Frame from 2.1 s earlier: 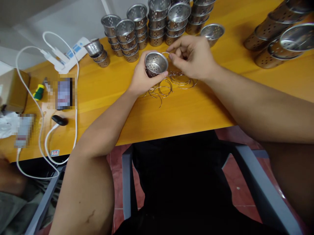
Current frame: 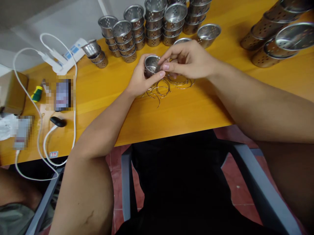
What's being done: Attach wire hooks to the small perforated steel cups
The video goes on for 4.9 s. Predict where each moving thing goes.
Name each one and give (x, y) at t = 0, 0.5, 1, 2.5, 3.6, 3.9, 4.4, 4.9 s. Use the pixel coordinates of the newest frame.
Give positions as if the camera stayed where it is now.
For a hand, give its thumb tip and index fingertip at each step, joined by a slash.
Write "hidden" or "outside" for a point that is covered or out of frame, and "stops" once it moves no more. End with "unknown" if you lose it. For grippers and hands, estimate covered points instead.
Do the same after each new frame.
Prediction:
curved wire hook: (158, 66) (156, 67) (155, 68) (157, 65) (157, 66) (156, 66) (159, 58) (158, 55)
right hand: (164, 72)/(161, 68) (157, 73)/(165, 67) (156, 74)/(164, 67) (159, 67)/(157, 67) (159, 67)/(159, 67) (159, 67)/(158, 68) (158, 61)/(164, 56) (160, 61)/(159, 53)

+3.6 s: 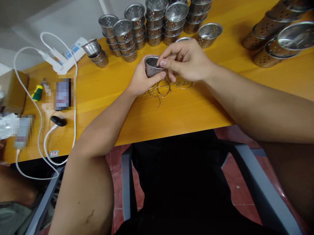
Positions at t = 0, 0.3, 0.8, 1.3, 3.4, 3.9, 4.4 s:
perforated steel cup: (154, 66) (154, 66) (153, 64) (152, 63) hidden hidden (308, 32)
curved wire hook: (157, 65) (157, 65) (160, 58) (158, 55) hidden hidden hidden
left hand: (164, 75)/(159, 60) (164, 75)/(159, 60) (163, 74)/(156, 55) (162, 74)/(154, 53) (161, 72)/(157, 57) stops
right hand: (159, 66)/(159, 67) (160, 66)/(159, 67) (159, 61)/(164, 56) (161, 60)/(159, 53) unknown

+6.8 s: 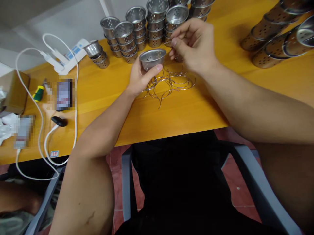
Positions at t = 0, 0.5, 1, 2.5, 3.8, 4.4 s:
perforated steel cup: (153, 61) (152, 61) (158, 67) (154, 64) stops
curved wire hook: (169, 43) (167, 52) (165, 53) (160, 48) (160, 56) (155, 65)
left hand: (158, 70)/(155, 54) (158, 69)/(153, 54) (166, 79)/(161, 56) (163, 75)/(152, 53) stops
right hand: (165, 43)/(173, 39) (161, 56)/(164, 49) (163, 57)/(163, 57) (162, 54)/(166, 53) (153, 60)/(159, 58) (149, 65)/(163, 62)

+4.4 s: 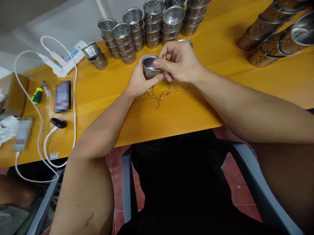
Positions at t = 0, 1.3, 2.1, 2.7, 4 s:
right hand: (146, 66)/(160, 62) (148, 69)/(159, 62) (150, 72)/(156, 72) (153, 68)/(156, 61) (151, 80)/(148, 68)

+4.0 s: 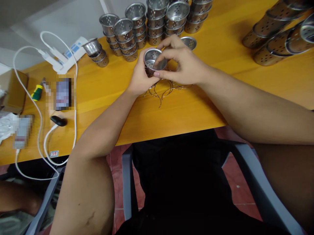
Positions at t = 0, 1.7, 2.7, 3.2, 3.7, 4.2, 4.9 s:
perforated steel cup: (154, 61) (208, 34) (216, 36) stops
perforated steel cup: (187, 45) (187, 45) (142, 54) (144, 55) (146, 55) (147, 56) (152, 60)
curved wire hook: hidden hidden hidden (160, 76) (160, 72) (159, 70) (160, 55)
left hand: (159, 74)/(156, 49) (161, 74)/(158, 52) (150, 58)/(139, 47) (152, 60)/(143, 47) (156, 62)/(145, 48) (156, 63)/(144, 44) (163, 71)/(151, 49)
right hand: (154, 78)/(150, 65) (198, 40)/(200, 14) (163, 86)/(169, 75) (168, 75)/(164, 75) (168, 71)/(164, 71) (163, 73)/(163, 72) (159, 62)/(163, 59)

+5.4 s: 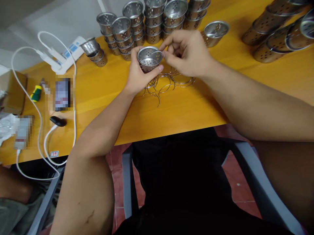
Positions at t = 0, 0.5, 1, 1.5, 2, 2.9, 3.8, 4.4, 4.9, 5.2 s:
perforated steel cup: (150, 59) (152, 60) (153, 59) (153, 61) (156, 63) (155, 61) (153, 63) (152, 60) (151, 58) (152, 61)
left hand: (160, 69)/(148, 47) (163, 71)/(152, 50) (160, 71)/(151, 49) (163, 73)/(153, 51) (163, 77)/(157, 54) (163, 72)/(154, 51) (163, 75)/(154, 54) (161, 70)/(152, 48) (162, 70)/(150, 48) (162, 71)/(152, 50)

